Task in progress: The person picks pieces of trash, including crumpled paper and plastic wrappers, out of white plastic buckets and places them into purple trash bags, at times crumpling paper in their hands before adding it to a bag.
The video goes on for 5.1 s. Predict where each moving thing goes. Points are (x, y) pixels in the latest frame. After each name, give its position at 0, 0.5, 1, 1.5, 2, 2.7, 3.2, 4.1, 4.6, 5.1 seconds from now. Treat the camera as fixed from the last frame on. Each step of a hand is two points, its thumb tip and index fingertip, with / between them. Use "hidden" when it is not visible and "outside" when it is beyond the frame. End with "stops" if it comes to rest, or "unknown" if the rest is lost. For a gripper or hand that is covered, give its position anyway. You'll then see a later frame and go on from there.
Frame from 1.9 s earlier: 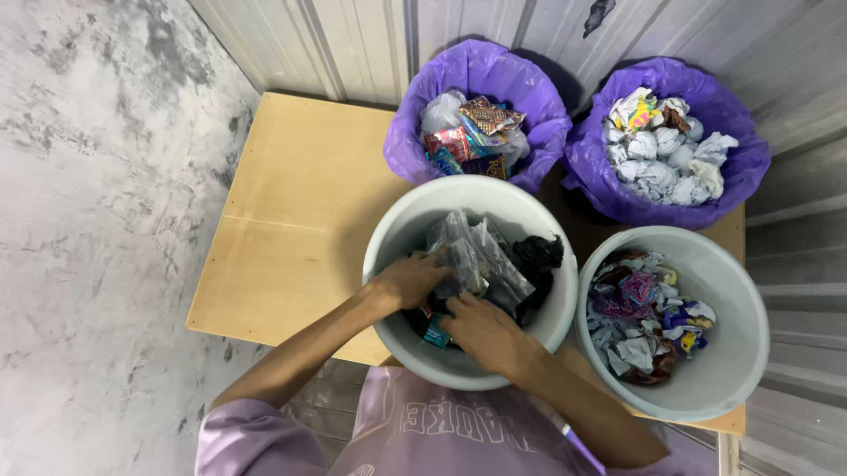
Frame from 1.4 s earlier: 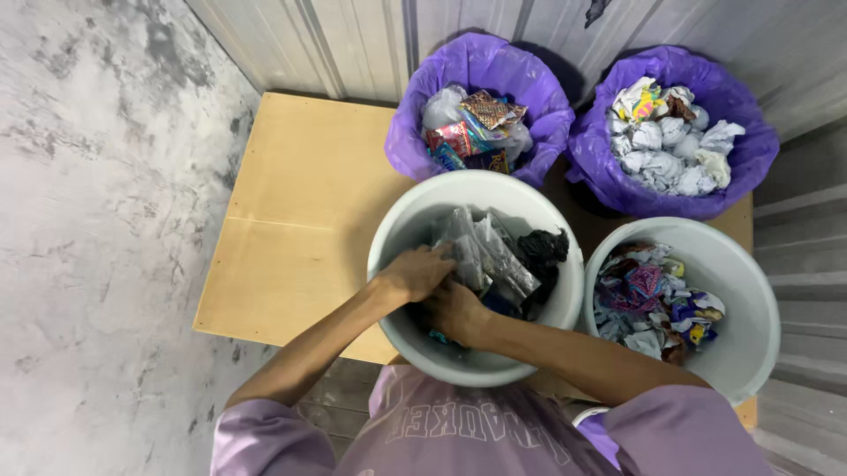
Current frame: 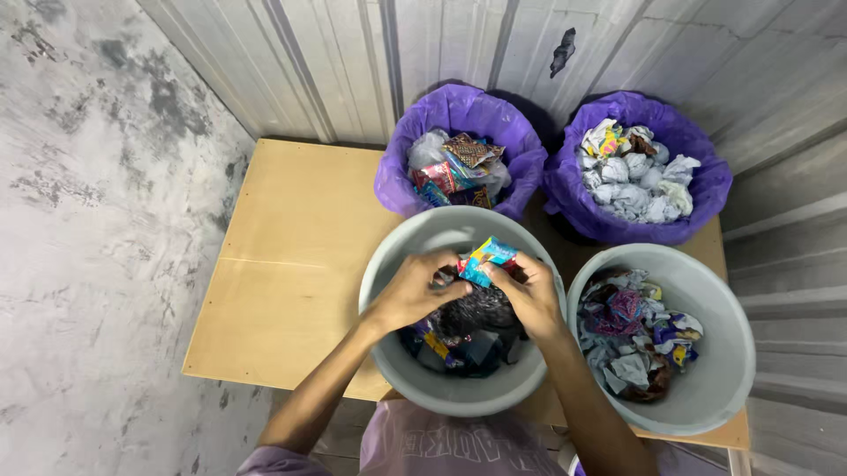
blue and yellow wrapper: (487, 259) (519, 241) (477, 251) (442, 156) (428, 169) stops
small red wrapper: (464, 266) (492, 240) (501, 253) (498, 243) (492, 196) (487, 153) stops
balled black plastic bag: (476, 309) (433, 281) (423, 282) (412, 283) stops
multicolored Klin sachet: hidden (452, 322) (452, 322) (452, 322) (452, 322) (452, 322) (452, 322) (452, 311) (460, 298) (507, 268)
left hand: (469, 290)/(464, 269) (435, 275)/(445, 252) (466, 250)/(465, 244) (442, 158)/(434, 140) (473, 198)/(476, 187) (458, 219)/(463, 215) (442, 349)/(450, 346) (443, 360)/(458, 337) (432, 370)/(434, 356) (432, 290)/(440, 282)
right hand: (489, 268)/(484, 260) (514, 248)/(510, 237) (490, 262)/(487, 257) (510, 249)/(508, 239) (511, 236)/(522, 212) (469, 295)/(467, 282) (480, 329)/(478, 323) (460, 313)/(452, 295) (478, 303)/(478, 290) (545, 270)/(543, 259)

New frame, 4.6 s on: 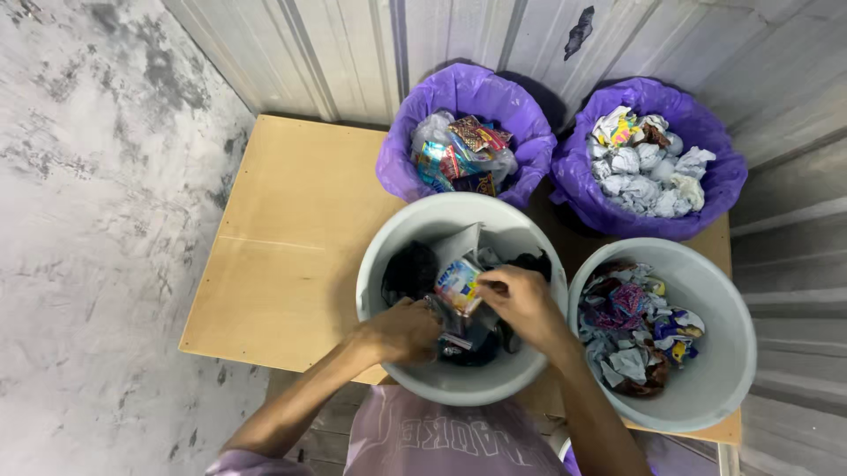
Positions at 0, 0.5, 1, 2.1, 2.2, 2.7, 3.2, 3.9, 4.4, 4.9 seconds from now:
multicolored Klin sachet: (459, 286) (511, 258) (523, 236) (488, 146) stops
narrow white wrapper strip: hidden (454, 266) (465, 115) (455, 119) stops
square red sachet: hidden hidden (455, 302) (455, 302) (455, 302) (455, 302) (462, 299) (472, 295) (509, 229) (461, 156)
pink-edged silver sachet: hidden hidden (446, 316) (446, 316) (446, 316) (446, 316) (459, 325) (472, 274) (433, 263) (446, 264)
left hand: (429, 356)/(432, 342) (432, 277)/(440, 268) (448, 134)/(455, 122) (459, 169)/(455, 141) (459, 202)/(461, 185) (429, 326)/(440, 319) (441, 324)/(445, 315) (442, 270)/(453, 263) (410, 247)/(415, 246) (421, 256)/(423, 250)
right hand: (478, 291)/(478, 278) (547, 260)/(546, 249) (567, 245)/(563, 235) (488, 279)/(486, 268) (485, 285)/(486, 274) (463, 339)/(467, 335) (468, 336)/(474, 329) (493, 296)/(489, 281) (538, 236)/(529, 227) (489, 250)/(478, 233)

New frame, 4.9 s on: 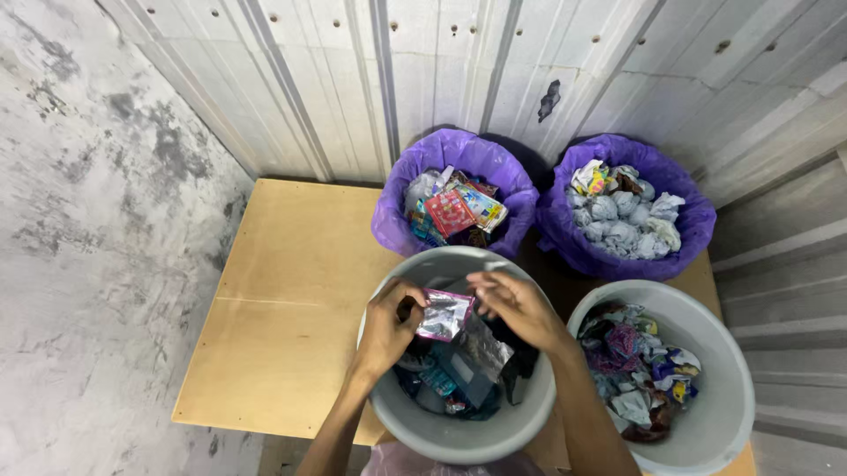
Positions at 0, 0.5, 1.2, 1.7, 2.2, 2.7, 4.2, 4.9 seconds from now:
pink-edged silver sachet: (443, 315) (446, 307) (440, 226) (452, 239) stops
left hand: (418, 308)/(421, 302) (419, 309)/(413, 289) (419, 201)/(418, 181) (444, 232)/(453, 227) (459, 288)/(458, 281) (430, 379)/(432, 371) (447, 386)/(441, 380) (449, 323)/(455, 311)
right hand: (484, 298)/(473, 282) (467, 319)/(463, 314) (462, 347)/(460, 338) (462, 350)/(461, 341) (484, 329)/(484, 324) (465, 350)/(464, 343) (470, 342)/(465, 336) (503, 313)/(498, 300)

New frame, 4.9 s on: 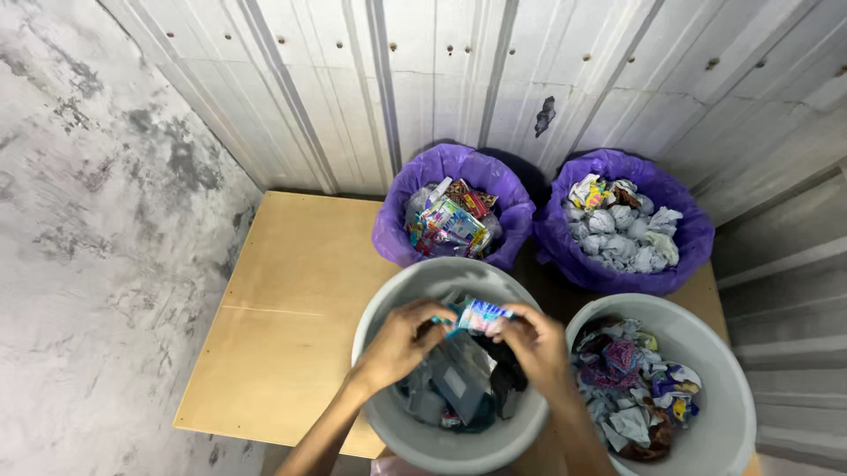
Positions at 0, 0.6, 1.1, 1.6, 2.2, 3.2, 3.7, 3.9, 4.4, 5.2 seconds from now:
small teal wrapper: (443, 321) (438, 313) (447, 281) (418, 231) (418, 231) (418, 231) (418, 231) (418, 231) (418, 231) hidden
blue and white wrapper piece: hidden hidden hidden hidden hidden (473, 340) (476, 337) (479, 331) (481, 287) (484, 218)
left hand: (446, 333)/(452, 321) (435, 319)/(439, 297) (450, 291)/(444, 268) (426, 215)/(425, 199) (466, 329)/(485, 316) (419, 366)/(418, 365) (450, 349)/(457, 337) (457, 350)/(455, 342) (445, 350)/(446, 343) (443, 358)/(446, 348)
right hand: (500, 325)/(497, 312) (480, 258)/(476, 243) (466, 285)/(465, 273) (472, 320)/(470, 310) (495, 338)/(491, 316) (481, 375)/(470, 357) (481, 358)/(471, 353) (484, 348)/(475, 334) (492, 343)/(484, 338) (493, 229)/(498, 217)

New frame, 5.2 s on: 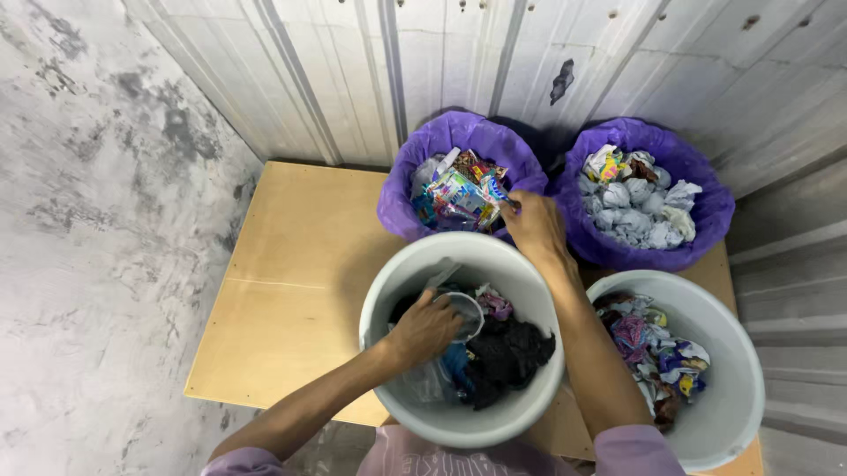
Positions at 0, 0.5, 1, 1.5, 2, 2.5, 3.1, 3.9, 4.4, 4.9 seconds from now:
blue and white wrapper piece: (492, 190) (451, 205) (451, 205) (451, 205) (451, 205) (451, 205) (451, 205) hidden hidden hidden
clear plastic cup: (461, 317) (455, 313) (448, 308) (426, 326) (430, 331) (435, 337) stops
blue and white wrapper piece: hidden hidden hidden hidden hidden hidden hidden (462, 250) (511, 226) (491, 230)
left hand: (449, 331)/(451, 321) (446, 335)/(447, 323) (441, 329)/(445, 317) (416, 356)/(424, 342) (433, 362)/(433, 348) (447, 381)/(443, 358) (447, 379)/(445, 361) (454, 246)/(446, 220) (467, 191)/(459, 169) (472, 216)/(469, 208)
right hand: (502, 202)/(507, 190) (488, 284)/(486, 274) (495, 312)/(486, 291) (492, 319)/(477, 295) (464, 297)/(466, 300) (453, 291)/(452, 292) (453, 288)/(456, 291) (486, 250)/(482, 241) (518, 241)/(528, 227) (503, 247)/(510, 235)

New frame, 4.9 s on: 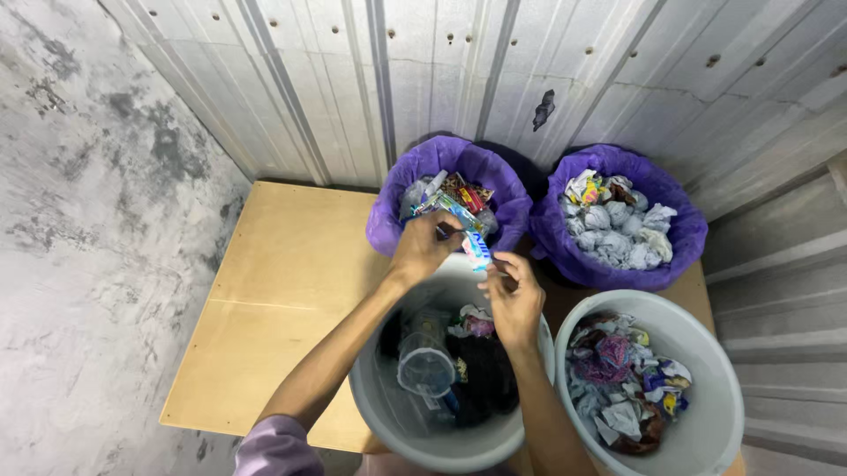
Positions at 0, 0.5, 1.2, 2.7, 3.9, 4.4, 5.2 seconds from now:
clear plastic cup: (425, 361) (425, 361) (424, 364) (462, 312) stops
blue and white wrapper piece: (478, 250) (430, 229) stops
left hand: (459, 237)/(456, 228) (428, 217)/(428, 204) (398, 322)/(402, 307) (428, 348)/(424, 339) (428, 330)/(419, 329) (411, 281)/(417, 265) (406, 399)/(397, 394)
right hand: (490, 267)/(497, 256) (485, 273)/(486, 265) (429, 378)/(412, 342) (463, 374)/(459, 349) (454, 385)/(458, 357) (455, 382)/(459, 356) (442, 442)/(432, 421)

